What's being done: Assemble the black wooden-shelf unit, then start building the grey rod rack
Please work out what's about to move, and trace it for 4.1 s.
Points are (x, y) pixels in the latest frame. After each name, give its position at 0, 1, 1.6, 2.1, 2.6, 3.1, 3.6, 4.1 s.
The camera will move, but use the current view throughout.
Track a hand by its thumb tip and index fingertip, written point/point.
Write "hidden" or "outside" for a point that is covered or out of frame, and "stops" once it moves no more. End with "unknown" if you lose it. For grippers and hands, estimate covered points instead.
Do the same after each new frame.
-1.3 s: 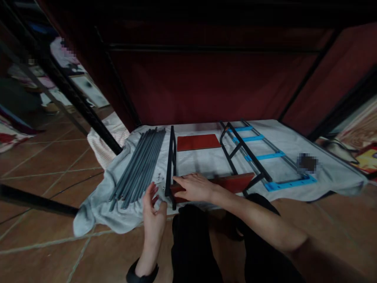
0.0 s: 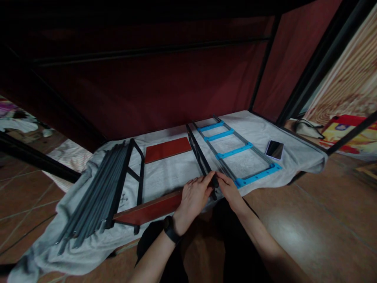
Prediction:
black metal side frame: (200, 156) hidden (189, 151) (203, 159) (206, 157) stops
red-brown wooden shelf board: (161, 207) hidden (171, 205) (162, 206) (174, 200) stops
small metal screw: hidden (120, 203) (173, 190) (226, 176) (218, 175) stops
right hand: (215, 177)/(209, 175) (125, 203)/(124, 206) (158, 173)/(157, 178) (230, 177)/(228, 178) (225, 174)/(218, 175) (226, 174)/(220, 175) (224, 175)/(218, 175) (223, 176)/(215, 176)

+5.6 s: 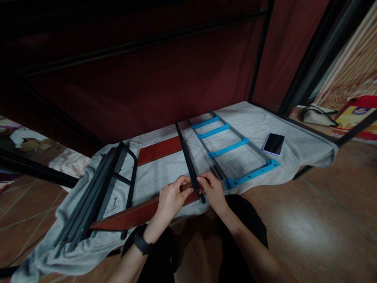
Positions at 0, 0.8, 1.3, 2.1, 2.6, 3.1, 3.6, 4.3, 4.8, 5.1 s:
left hand: (190, 188)/(192, 182) (190, 188)/(193, 174) stops

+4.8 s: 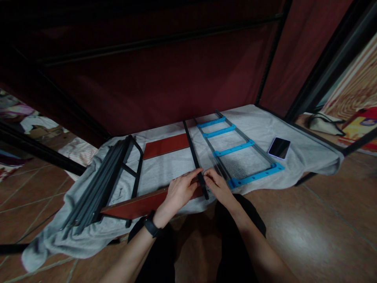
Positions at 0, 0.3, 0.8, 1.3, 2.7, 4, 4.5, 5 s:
left hand: (195, 184)/(202, 169) (195, 184)/(202, 169) (195, 183)/(203, 169) (196, 182)/(205, 177) (197, 184)/(203, 177) (196, 182)/(200, 176) stops
right hand: (205, 177)/(204, 180) (203, 175)/(204, 182) (204, 177)/(203, 182) (211, 181)/(211, 185) (206, 190)/(204, 192) (204, 188)/(204, 192) stops

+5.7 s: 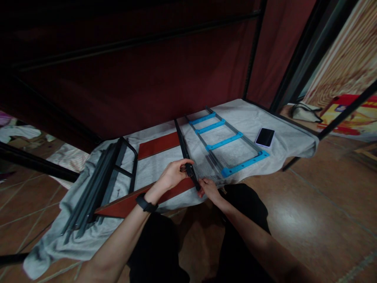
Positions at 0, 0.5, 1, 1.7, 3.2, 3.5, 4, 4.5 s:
left hand: (191, 175)/(195, 165) (191, 175)/(195, 165) (190, 174)/(195, 164) (190, 175)/(195, 164) (192, 176)/(196, 166) (192, 176)/(196, 158) stops

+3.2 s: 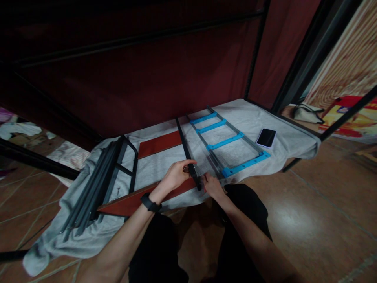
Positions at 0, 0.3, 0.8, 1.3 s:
left hand: (193, 175)/(197, 165) (193, 175)/(196, 158) stops
right hand: (202, 178)/(201, 180) (201, 169)/(199, 170) (197, 170)/(194, 170) (196, 169)/(194, 171)

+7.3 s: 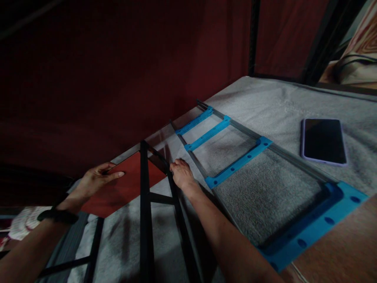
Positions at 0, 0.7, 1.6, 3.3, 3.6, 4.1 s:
black metal side frame: (160, 200) (162, 199) (183, 211) (192, 192) stops
red-brown wooden shelf board: hidden (123, 185) (110, 192) (114, 194) stops

